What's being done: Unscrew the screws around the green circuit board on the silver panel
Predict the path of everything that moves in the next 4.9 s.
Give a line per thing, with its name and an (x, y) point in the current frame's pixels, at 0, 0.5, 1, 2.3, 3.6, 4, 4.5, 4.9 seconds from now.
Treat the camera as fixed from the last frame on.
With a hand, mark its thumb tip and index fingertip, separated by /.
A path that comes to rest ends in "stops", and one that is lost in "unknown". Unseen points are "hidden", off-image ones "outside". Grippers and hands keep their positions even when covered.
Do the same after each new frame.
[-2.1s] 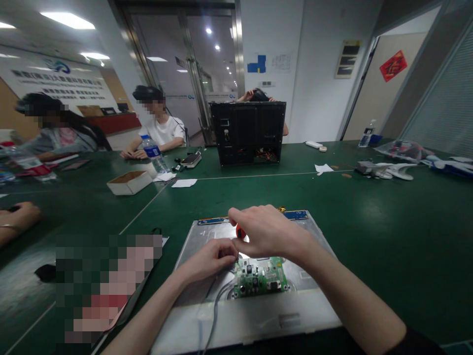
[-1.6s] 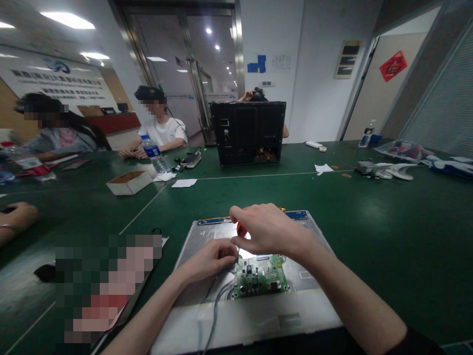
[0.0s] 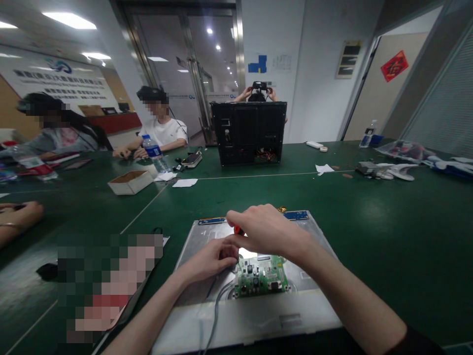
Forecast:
right hand: (226, 239)/(236, 229) (229, 238)/(236, 232) (229, 236)/(237, 229) (228, 239)/(233, 229) (237, 234)/(233, 227) (231, 234)/(234, 229) (233, 234)/(234, 225) (236, 233)/(232, 225)

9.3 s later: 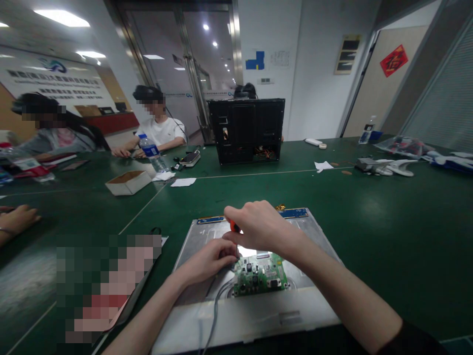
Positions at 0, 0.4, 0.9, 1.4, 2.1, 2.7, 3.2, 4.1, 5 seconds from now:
orange-handled screwdriver: (234, 227) (238, 223) (243, 216) (243, 216) (246, 217) (242, 223) (240, 228) (231, 256) (230, 259)
left hand: (237, 259)/(237, 264) (236, 261)/(238, 261) (227, 240)/(228, 241) (229, 243)/(231, 245) (232, 279)/(236, 287) (230, 292)/(239, 297) stops
right hand: (225, 235)/(232, 225) (227, 231)/(234, 220) (232, 223)/(242, 214) (231, 224)/(240, 215) (234, 225)/(243, 214) (230, 236)/(238, 222) (230, 242)/(235, 227) (229, 271)/(227, 261) (228, 271)/(229, 265)

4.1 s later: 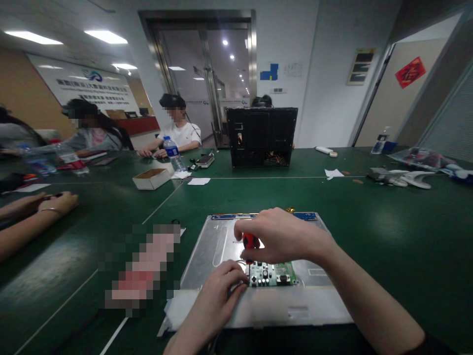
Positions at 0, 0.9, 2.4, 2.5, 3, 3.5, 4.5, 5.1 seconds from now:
orange-handled screwdriver: (248, 243) (246, 246) (251, 251) (249, 251) (250, 252) stops
right hand: (246, 255)/(244, 247) (245, 256)/(245, 251) (253, 260)/(248, 252) (251, 257)/(248, 252) (251, 259)/(247, 253) (252, 260)/(248, 254) (252, 263)/(247, 252) (254, 265)/(249, 254)

